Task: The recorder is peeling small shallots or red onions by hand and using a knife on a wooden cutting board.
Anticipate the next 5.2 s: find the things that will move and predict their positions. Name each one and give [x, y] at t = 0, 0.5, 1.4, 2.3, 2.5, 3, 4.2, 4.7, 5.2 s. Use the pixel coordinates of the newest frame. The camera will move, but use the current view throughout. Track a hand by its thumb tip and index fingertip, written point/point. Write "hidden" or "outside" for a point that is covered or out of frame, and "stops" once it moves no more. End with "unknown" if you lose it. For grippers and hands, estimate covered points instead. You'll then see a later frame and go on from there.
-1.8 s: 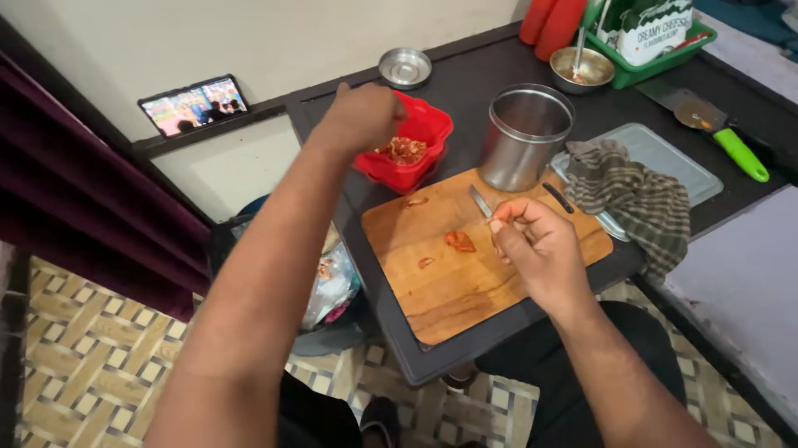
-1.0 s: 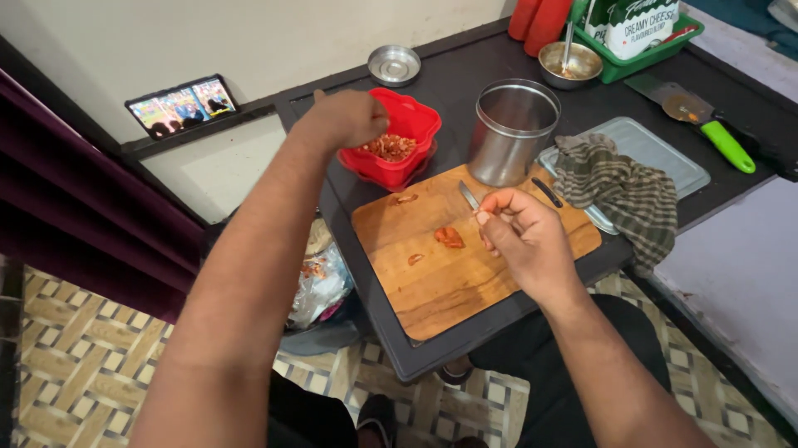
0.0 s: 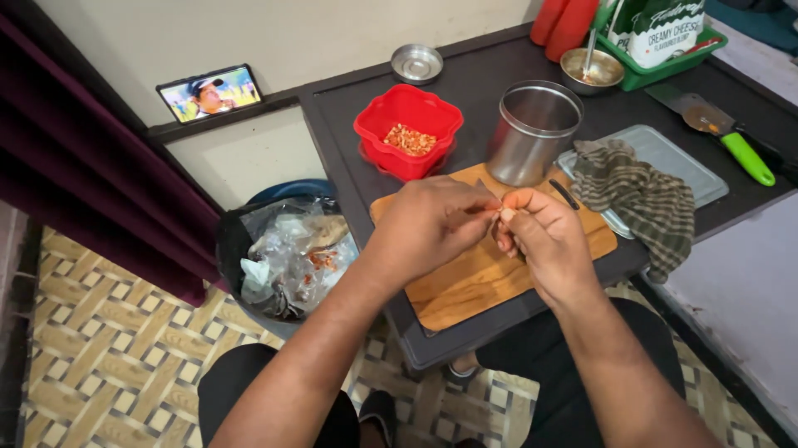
small black-handled knife: [491, 205] [493, 208] [498, 199] [486, 216] stops
tiny orange-red food piece: [500, 212] [483, 225] [495, 218] [437, 197] hidden hidden [350, 201] [331, 205] [313, 208]
left hand: [490, 221]/[494, 200] [479, 237]/[478, 222] [405, 122]/[411, 121] [326, 141]/[313, 139] [291, 203]/[284, 197] [313, 210]/[314, 198] [345, 207]/[334, 199] [272, 192]/[264, 186] [316, 214]/[326, 212]
right hand: [511, 213]/[503, 215] [492, 227]/[488, 229] [497, 225]/[496, 219] [438, 204]/[447, 195] [337, 187]/[335, 171] [352, 147]/[353, 138] [371, 207]/[364, 197] [342, 183]/[345, 180] [318, 220]/[308, 201]

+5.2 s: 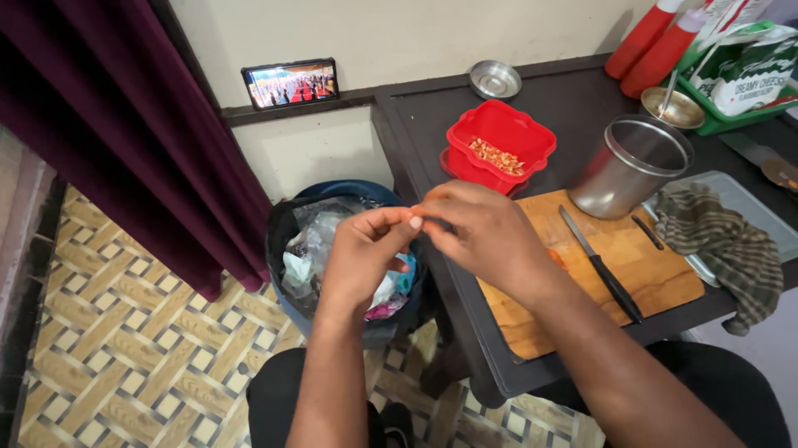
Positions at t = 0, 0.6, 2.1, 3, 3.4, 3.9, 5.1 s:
small orange-red food sliver: [519, 269] [519, 269] [519, 269] [513, 260] [526, 252] [524, 253] [536, 242]
tiny orange-red food piece: [416, 215] [468, 212] hidden hidden hidden hidden hidden
left hand: [415, 221]/[420, 220] [448, 223]/[455, 220] [462, 231]/[457, 232] [509, 270]/[503, 252] [524, 262]/[521, 258] [518, 251]/[514, 254] [526, 238]/[529, 241]
right hand: [427, 229]/[420, 209] [485, 209]/[481, 200] [530, 132]/[516, 118] [528, 272]/[522, 256] [531, 265]/[533, 252] [532, 264]/[535, 254] [546, 253]/[544, 244]

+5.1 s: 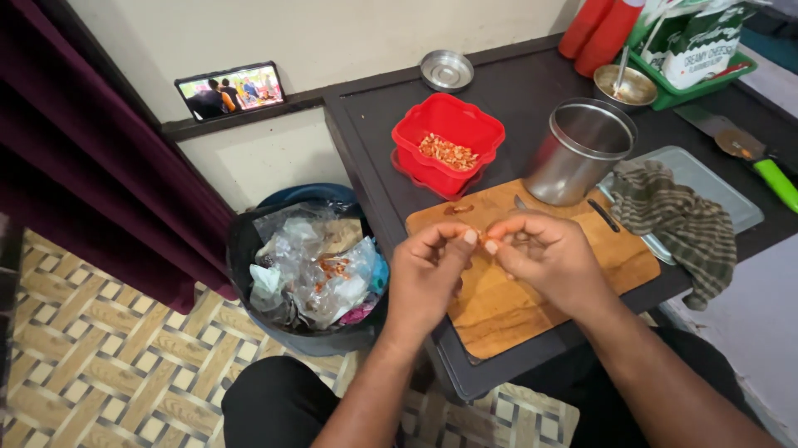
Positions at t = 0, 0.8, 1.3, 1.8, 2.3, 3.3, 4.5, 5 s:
small black-handled knife: [542, 236] [542, 236] [542, 236] [556, 242] [513, 318] [545, 332] [561, 227] [557, 238]
small orange-red food sliver: [481, 238] [484, 247] [460, 260] [460, 262] [460, 261] [475, 268] hidden hidden
left hand: [468, 236]/[474, 238] [479, 257]/[474, 244] [454, 264]/[452, 257] [449, 270]/[450, 253] [453, 267]/[454, 259] [464, 266]/[463, 259] [447, 110]/[471, 101] [416, 246]/[411, 224]
right hand: [493, 249]/[490, 239] [490, 258]/[493, 245] [549, 254]/[552, 221] [553, 260]/[553, 234] [505, 330]/[502, 297] [546, 359]/[530, 310] [560, 232]/[553, 215] [480, 275]/[468, 254]

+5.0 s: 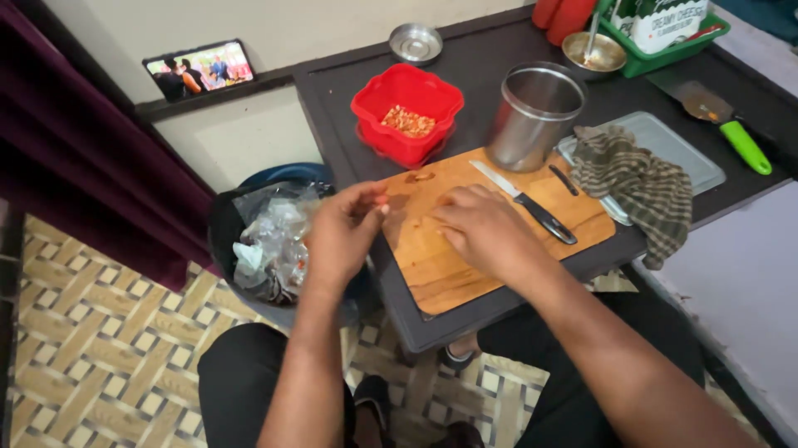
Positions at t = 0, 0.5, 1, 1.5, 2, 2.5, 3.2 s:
left hand: [384, 209]/[381, 188] [395, 223]/[393, 205] [396, 224]/[395, 206] [401, 227]/[400, 209] [403, 228]/[403, 210] [406, 226]/[404, 209] [411, 226]/[409, 211]
right hand: [444, 235]/[432, 215] [420, 267]/[413, 260] [462, 247]/[457, 240] [452, 235]/[443, 229] [459, 279]/[456, 274] [505, 219]/[499, 214] [495, 210]/[493, 206]

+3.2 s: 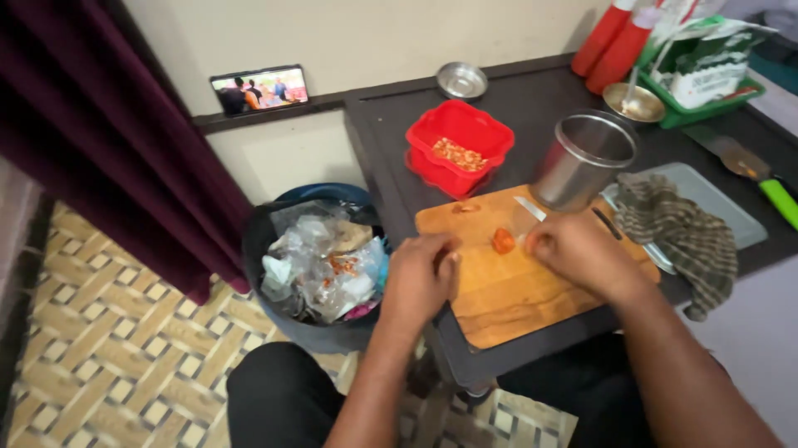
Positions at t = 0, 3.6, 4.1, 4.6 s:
checkered kitchen cloth: [678, 234] [778, 368] [797, 380] [763, 332]
left hand: [453, 256]/[452, 241] [787, 341]/[786, 357] outside [707, 337]/[691, 304]
right hand: [533, 246]/[532, 241] [771, 404]/[783, 379] unknown

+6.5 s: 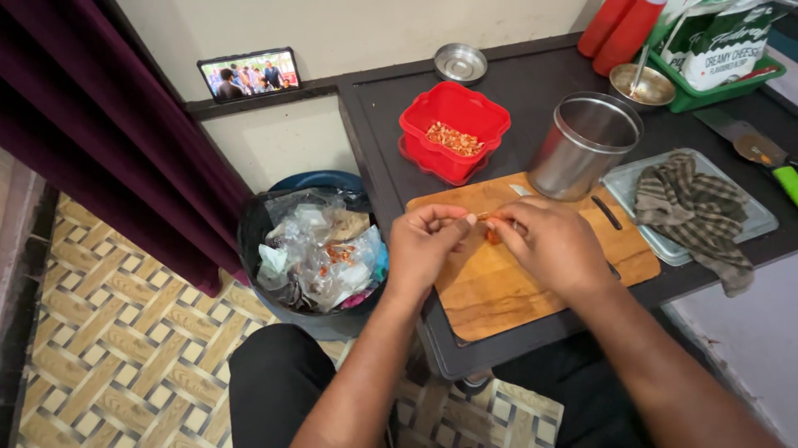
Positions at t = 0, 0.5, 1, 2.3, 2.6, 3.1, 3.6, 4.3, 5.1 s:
thin orange-red food strip: [481, 218] [482, 220] [481, 224] [489, 223] [482, 216] [485, 231] [485, 239] [492, 245] [484, 228]
left hand: [469, 220]/[466, 216] [464, 221]/[468, 218] [468, 217]/[470, 211] [485, 228]/[490, 228] [477, 219]/[483, 216] [481, 232]/[482, 225] [482, 244]/[477, 231] [474, 236]/[467, 217] [478, 234]/[476, 227]
right hand: [493, 227]/[498, 219] [500, 221]/[501, 218] [503, 223]/[503, 215] [504, 223]/[509, 210] [488, 237]/[496, 222] [489, 245]/[498, 230] [501, 256]/[498, 254] [509, 256]/[505, 263] [492, 235]/[495, 221]

